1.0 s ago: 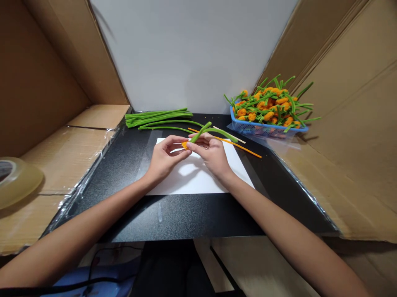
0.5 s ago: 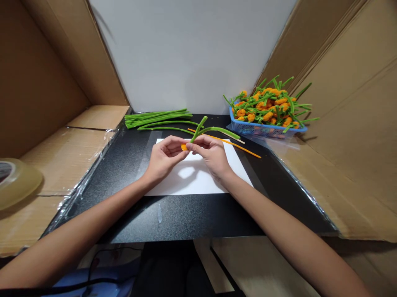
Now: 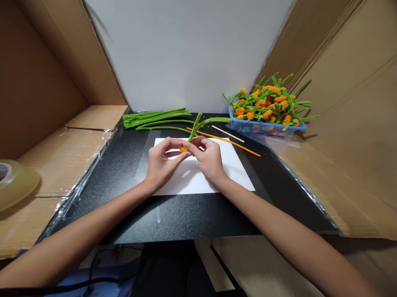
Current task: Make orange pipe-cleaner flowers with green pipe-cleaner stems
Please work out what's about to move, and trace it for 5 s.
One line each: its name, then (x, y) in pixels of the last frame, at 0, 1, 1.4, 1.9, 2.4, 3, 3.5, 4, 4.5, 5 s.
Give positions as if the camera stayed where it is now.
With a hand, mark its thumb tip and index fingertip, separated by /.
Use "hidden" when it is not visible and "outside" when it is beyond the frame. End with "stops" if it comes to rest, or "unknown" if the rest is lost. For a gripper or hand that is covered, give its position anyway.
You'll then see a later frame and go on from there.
orange pipe-cleaner flower with green stem: (190, 138) (192, 138) (192, 139) (188, 143) (192, 149) (188, 145) (188, 142) (182, 136) (183, 136) (185, 142)
left hand: (192, 154)/(185, 146) (187, 148)/(182, 142) (186, 148)/(181, 142) (189, 154)/(187, 152) (190, 164)/(187, 165) (189, 156)/(189, 151) (183, 148)/(183, 143) (182, 145)/(182, 139) (185, 144)/(184, 140) (189, 148)/(190, 144)
right hand: (183, 141)/(187, 145) (185, 139)/(189, 148) (184, 140)/(188, 147) (184, 141)/(186, 148) (197, 128)/(192, 132) (186, 142)/(186, 142) (192, 134)/(192, 137) (184, 145)/(185, 143) (186, 145)/(185, 146) (186, 143)/(186, 141)

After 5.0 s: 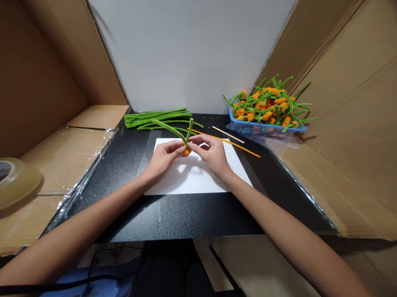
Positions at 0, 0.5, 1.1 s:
left hand: (190, 148)/(191, 144) (188, 152)/(186, 148) (185, 147)/(180, 147)

